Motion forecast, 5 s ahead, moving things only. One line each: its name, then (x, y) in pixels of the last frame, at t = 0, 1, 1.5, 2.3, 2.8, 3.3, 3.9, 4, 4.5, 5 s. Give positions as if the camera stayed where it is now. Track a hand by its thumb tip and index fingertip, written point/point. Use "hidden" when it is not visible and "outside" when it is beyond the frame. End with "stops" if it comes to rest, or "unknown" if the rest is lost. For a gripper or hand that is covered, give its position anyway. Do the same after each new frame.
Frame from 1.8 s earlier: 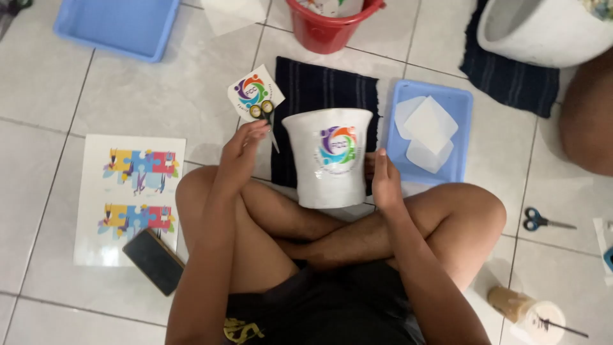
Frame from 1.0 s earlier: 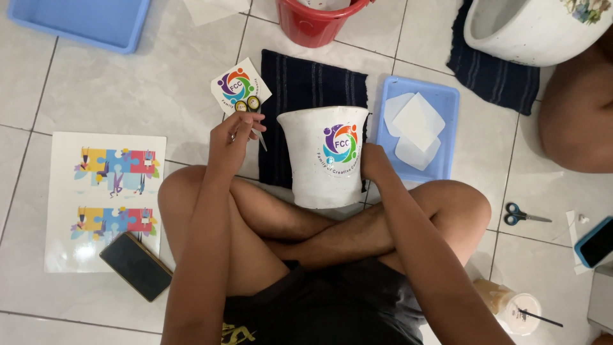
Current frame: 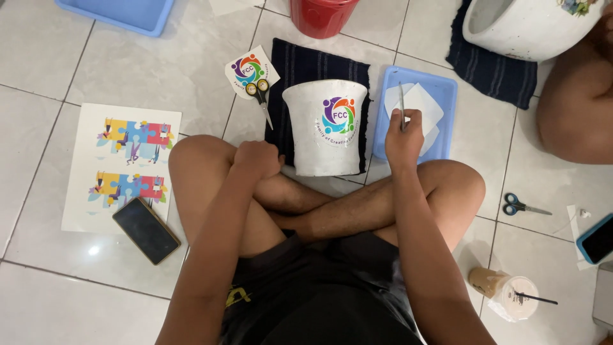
white pot with FCC logo: (326, 127) (326, 127) (338, 122) (337, 123) (338, 123) (339, 121) (333, 122) (332, 121) (333, 122) (334, 125)
silver craft knife: (402, 108) (388, 115) (379, 107) (427, 126) (407, 114) (376, 133) (352, 125) (351, 123) stops
left hand: (276, 159)/(270, 168) (306, 173)/(287, 168) (320, 168)/(291, 163) (334, 175)/(341, 128) (326, 174)/(335, 136) (323, 95)/(326, 63) (327, 90)/(325, 68) (325, 91)/(325, 67) (330, 93)/(326, 71) (333, 95)/(327, 79)
right hand: (399, 115)/(399, 117) (392, 121)/(376, 120) (384, 114)/(367, 115) (423, 120)/(431, 109) (419, 112)/(392, 106) (377, 133)/(379, 106) (346, 122)/(346, 105) (343, 120)/(342, 104) stops

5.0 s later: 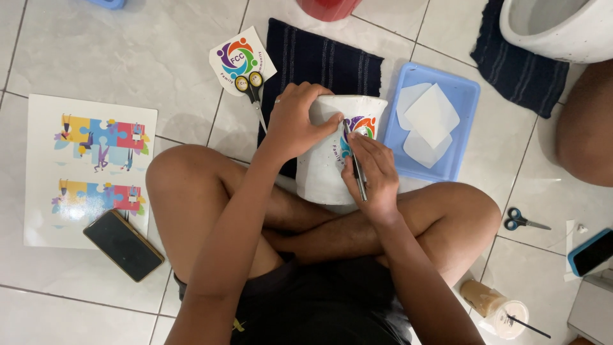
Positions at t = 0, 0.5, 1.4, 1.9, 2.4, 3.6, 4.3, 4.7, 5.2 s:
silver craft knife: (355, 161) (354, 164) (351, 169) (382, 168) (379, 161) stops
right hand: (348, 157)/(349, 139) (347, 159)/(350, 142) (346, 163)/(349, 144) (377, 163)/(382, 142) (369, 153)/(370, 141) stops

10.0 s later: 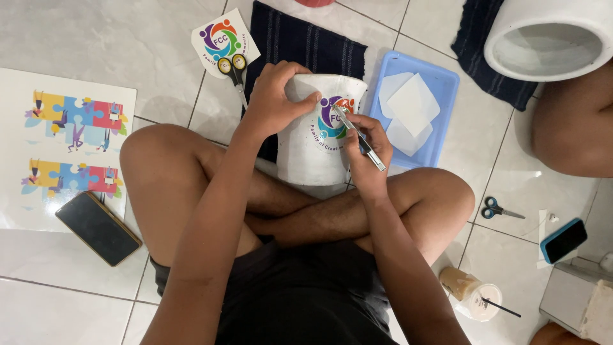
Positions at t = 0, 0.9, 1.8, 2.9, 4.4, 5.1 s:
silver craft knife: (360, 138) (385, 140) (356, 138) (359, 135) stops
left hand: (319, 96)/(311, 82) (335, 96)/(327, 80) (318, 96)/(312, 77) stops
right hand: (352, 131)/(350, 118) (382, 121)/(379, 112) (348, 128)/(349, 118) (351, 125)/(350, 115) stops

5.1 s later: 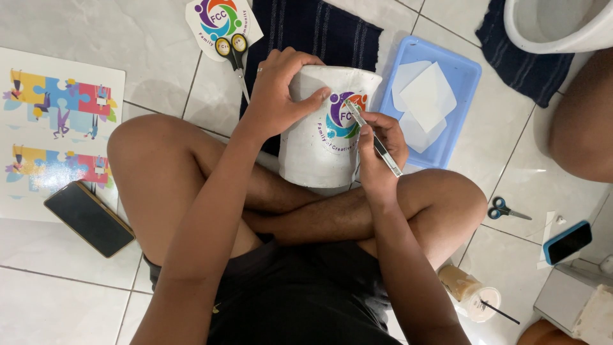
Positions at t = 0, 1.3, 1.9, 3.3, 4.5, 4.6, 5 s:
white pot with FCC logo: (326, 127) (325, 127) (339, 129) stops
silver craft knife: (374, 140) (381, 139) (426, 135) (373, 142) (426, 137) (422, 136) (378, 142)
left hand: (328, 92)/(322, 72) (322, 91)/(317, 69) (357, 95)/(348, 73) (352, 97)/(351, 66) (348, 106)/(349, 73) (351, 103)/(350, 74) (347, 99)/(347, 74)
right hand: (365, 125)/(365, 118) (371, 127)/(371, 118) (428, 120)/(424, 110) (365, 128)/(371, 113) (426, 122)/(421, 110) (423, 124)/(419, 109) (369, 129)/(374, 115)

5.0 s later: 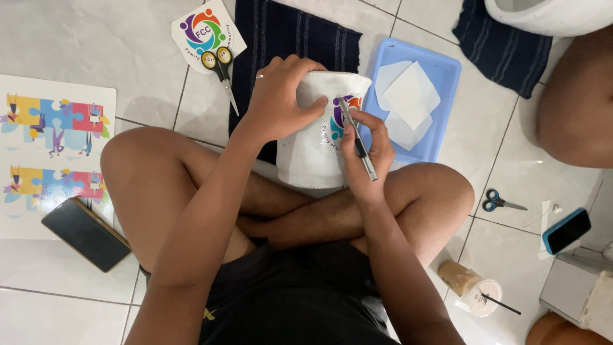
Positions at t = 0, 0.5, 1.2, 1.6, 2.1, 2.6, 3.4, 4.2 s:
silver craft knife: (358, 140) (351, 140) (342, 143) (343, 147) (344, 152) (345, 157) (346, 162) (346, 162)
left hand: (326, 100)/(325, 77) (325, 98)/(317, 77) (324, 100)/(308, 83) (323, 100)/(308, 84) (327, 100)/(309, 83) (326, 100)/(310, 83) (318, 100)/(304, 80) (310, 101)/(298, 83)
right hand: (349, 128)/(353, 114) (340, 129)/(343, 116) (332, 133)/(334, 120) (333, 138)/(333, 124) (335, 140)/(337, 126) (335, 144)/(336, 132) (333, 150)/(332, 136) (331, 150)/(327, 137)

